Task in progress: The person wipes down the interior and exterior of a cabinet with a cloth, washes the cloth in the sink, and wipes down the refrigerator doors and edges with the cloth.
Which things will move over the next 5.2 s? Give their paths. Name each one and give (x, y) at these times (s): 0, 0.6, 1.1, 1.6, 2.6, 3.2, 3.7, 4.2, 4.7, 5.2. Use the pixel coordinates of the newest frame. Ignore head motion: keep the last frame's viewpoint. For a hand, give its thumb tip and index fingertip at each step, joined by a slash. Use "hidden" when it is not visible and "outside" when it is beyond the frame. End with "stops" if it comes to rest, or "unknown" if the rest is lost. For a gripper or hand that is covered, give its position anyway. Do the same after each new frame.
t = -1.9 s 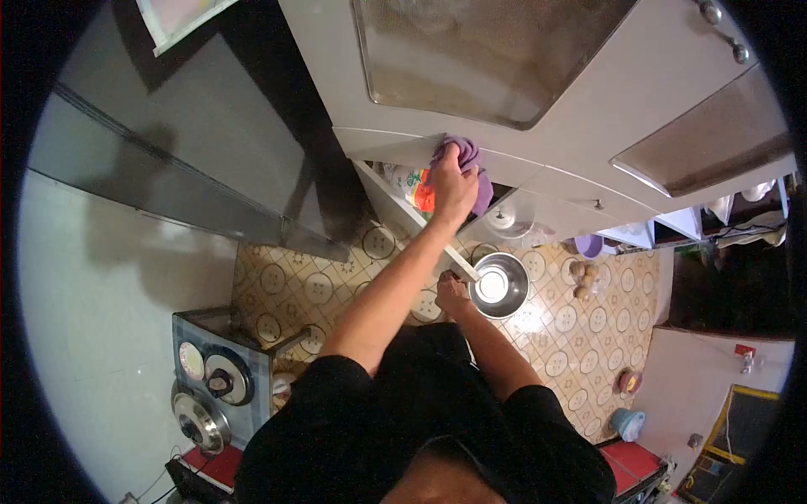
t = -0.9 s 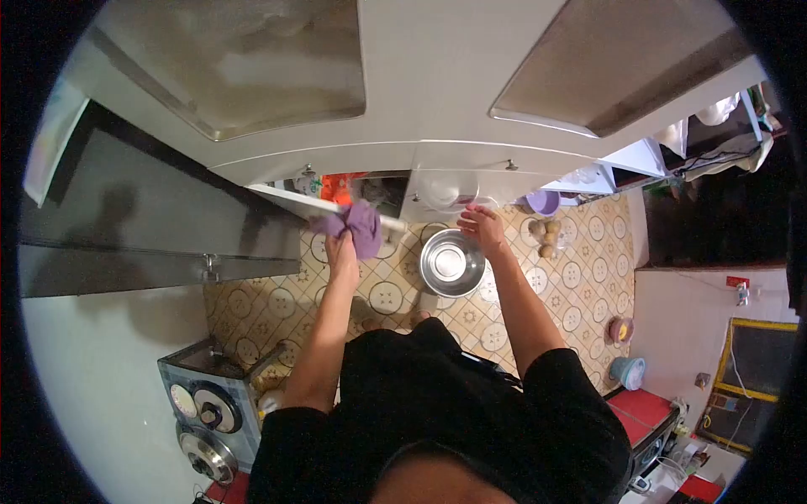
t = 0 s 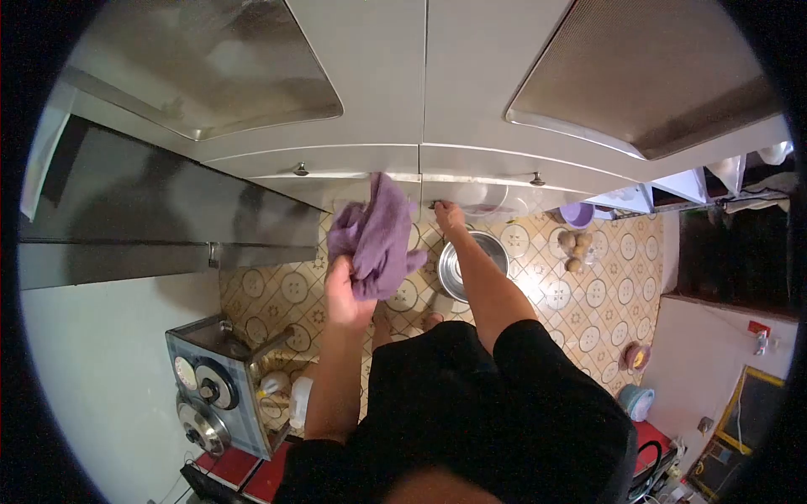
purple cloth: (377, 239) (454, 247) (581, 212) (446, 283) (547, 245) (356, 225) (301, 216) (366, 303) (445, 305) (450, 276)
white cabinet door with flower decal: (485, 198) (518, 218) (529, 230) (516, 227) (536, 219) (514, 239) (514, 250) (529, 267) stops
left hand: (342, 248)/(355, 221) (440, 275)/(447, 266) (565, 221)/(570, 220) (418, 294)/(433, 288) (535, 253)/(549, 243) (359, 242)/(366, 217) (306, 220)/(309, 210) (350, 303)/(364, 285) (438, 334)/(451, 307) (420, 252)/(432, 268)
right hand: (433, 201)/(435, 201) (445, 257)/(446, 245) (451, 266)/(452, 257) (452, 269)/(452, 265) (454, 276)/(454, 270) (456, 282)/(458, 277) (470, 295)/(473, 288) (512, 320)/(507, 318) (447, 308)/(437, 295) (488, 264)/(457, 255)

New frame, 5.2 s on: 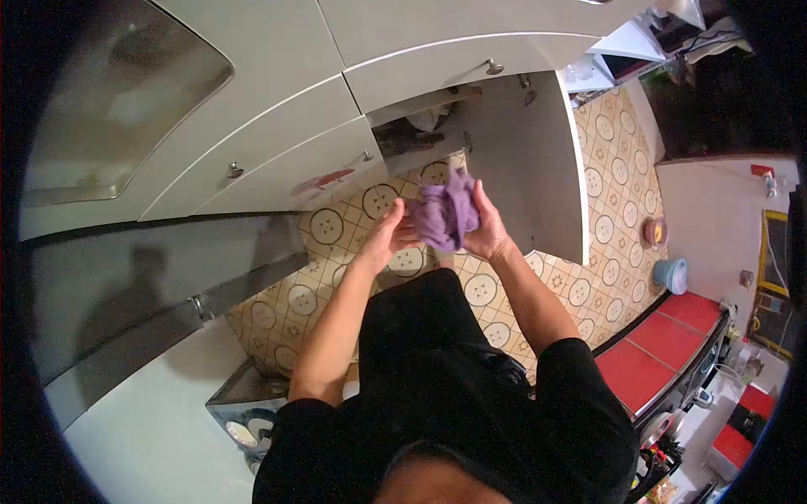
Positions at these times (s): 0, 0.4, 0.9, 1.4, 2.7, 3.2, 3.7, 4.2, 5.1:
purple cloth: (444, 212) (423, 188) (427, 167) (419, 93) (394, 108) (390, 113) (415, 99) (407, 100) (460, 87)
white cabinet door with flower decal: (309, 173) (309, 173) (309, 173) (307, 146) (307, 263) (264, 276) (286, 242) stops
left hand: (401, 199)/(421, 212) (417, 187)/(411, 185) (423, 172)/(423, 158) (393, 165)/(389, 162) (390, 251)/(379, 245) (346, 302)/(342, 295) (372, 179)/(365, 167) (389, 129)/(383, 106) (387, 130)/(382, 107)
right hand: (479, 180)/(442, 185) (426, 192)/(422, 184) (441, 156)/(430, 150) (409, 107)/(415, 96) (400, 98)/(401, 91) (391, 108)/(396, 100) (412, 105)/(420, 98) (399, 90)/(399, 81) (458, 102)/(462, 90)

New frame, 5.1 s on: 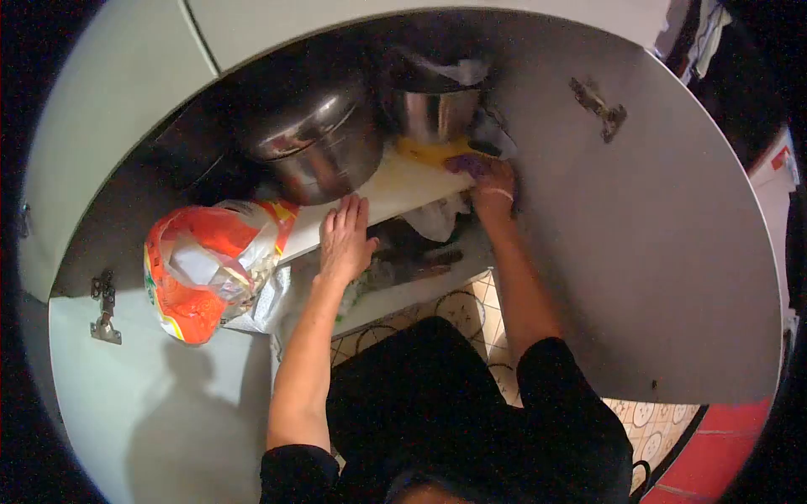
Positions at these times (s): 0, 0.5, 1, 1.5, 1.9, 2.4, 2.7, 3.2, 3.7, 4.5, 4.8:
purple cloth: (477, 169) (464, 195) (412, 227) (360, 213) (380, 186) (294, 282) (248, 261) (276, 284) (293, 310) (397, 288) (460, 265)
orange and white plastic bag: (214, 267) (214, 267) (214, 267) (214, 267) (214, 267) (214, 267) (191, 199) (197, 271) stops
left hand: (372, 241)/(361, 202) (371, 240)/(363, 200) (363, 235)/(360, 200) (346, 182)/(339, 176) (381, 200)/(381, 189) (284, 294)/(267, 280) (236, 250)/(234, 242) (297, 244)/(291, 238) (314, 292)/(312, 289) (346, 353)/(347, 349) (343, 358)/(343, 351)
right hand: (476, 192)/(480, 173) (479, 194)/(481, 179) (418, 205)/(418, 186) (408, 197)/(402, 183) (399, 202)/(395, 189) (400, 203)/(392, 187) (400, 205)/(392, 188) (401, 202)/(394, 187) (400, 212)/(392, 198) (404, 309)/(398, 297) (465, 273)/(461, 263)

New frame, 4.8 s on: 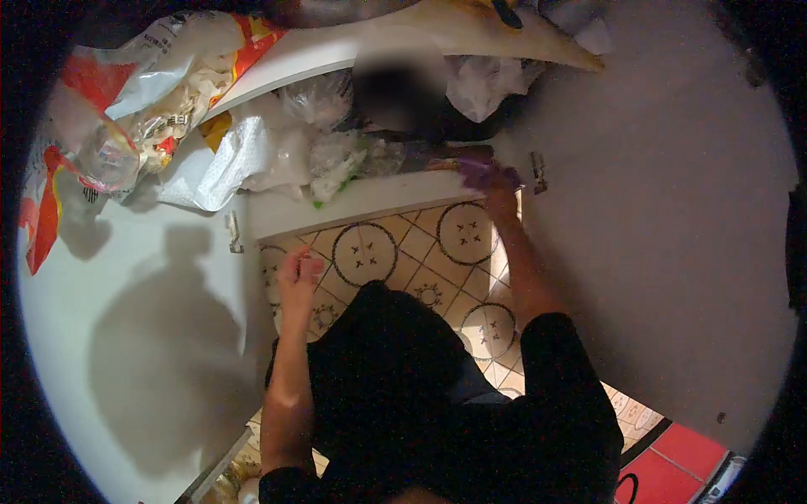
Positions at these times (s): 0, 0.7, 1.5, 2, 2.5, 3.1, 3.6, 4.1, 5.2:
purple cloth: (487, 173) (338, 202) (291, 213) (501, 173) (507, 157) (387, 198) (280, 221) (370, 206) (378, 269)
left hand: (308, 259)/(310, 249) (258, 276)/(264, 263) (268, 261)/(273, 251) (303, 257)/(308, 247) (308, 259)/(313, 252) (280, 291)/(289, 279) (236, 306)/(244, 294) (270, 281)/(278, 269) (353, 256)/(376, 247)
right hand: (490, 185)/(488, 171) (318, 226)/(310, 210) (295, 240)/(284, 226) (491, 189)/(491, 173) (496, 167)/(498, 153) (370, 205)/(372, 187) (266, 229)/(257, 214) (389, 225)/(372, 212) (381, 258)/(380, 235)

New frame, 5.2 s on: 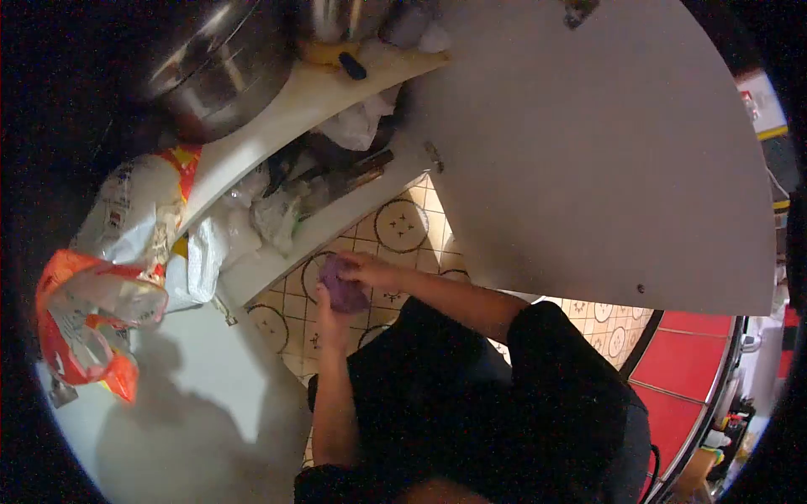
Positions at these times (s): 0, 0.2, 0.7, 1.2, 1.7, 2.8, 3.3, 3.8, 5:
purple cloth: (343, 285) (397, 256) (496, 215) (646, 277) outside outside (145, 445) (56, 336) hidden
white cabinet door with flower decal: (195, 416) (195, 416) (195, 416) (195, 416) (195, 416) (152, 327) (128, 291) stops
white cabinet door with flower decal: (605, 164) (605, 164) (620, 175) (599, 158) (574, 171) (477, 73) (444, 82) stops
left hand: (322, 284)/(334, 270) (382, 253)/(399, 240) (509, 224)/(496, 209) (641, 304)/(640, 270) outside (86, 417)/(131, 340) unknown
right hand: (341, 276)/(333, 261) (440, 278)/(437, 270) (569, 298)/(574, 288) (585, 301)/(587, 278) (668, 279)/(652, 263) unknown

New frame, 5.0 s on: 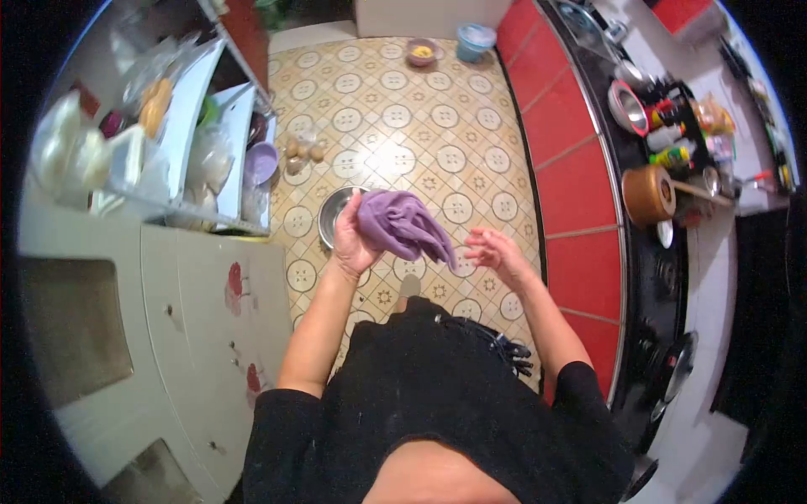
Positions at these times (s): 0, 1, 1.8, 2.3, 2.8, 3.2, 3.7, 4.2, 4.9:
purple cloth: (403, 226) (403, 74) (486, 25) (519, 3) outside (589, 12) (594, 30) (599, 36) (596, 50)
left hand: (352, 192)/(384, 190) (394, 58)/(404, 64) (479, 12)/(483, 19) outside outside (592, 12)/(592, 15) (600, 32)/(600, 34) stops
right hand: (488, 234)/(474, 233) (528, 181)/(524, 182) (555, 82)/(547, 89) (561, 73)/(556, 78) (584, 25)/(583, 27) (611, 49)/(613, 53) (619, 57)/(624, 57) (606, 44)/(602, 43) (591, 55)/(589, 56)

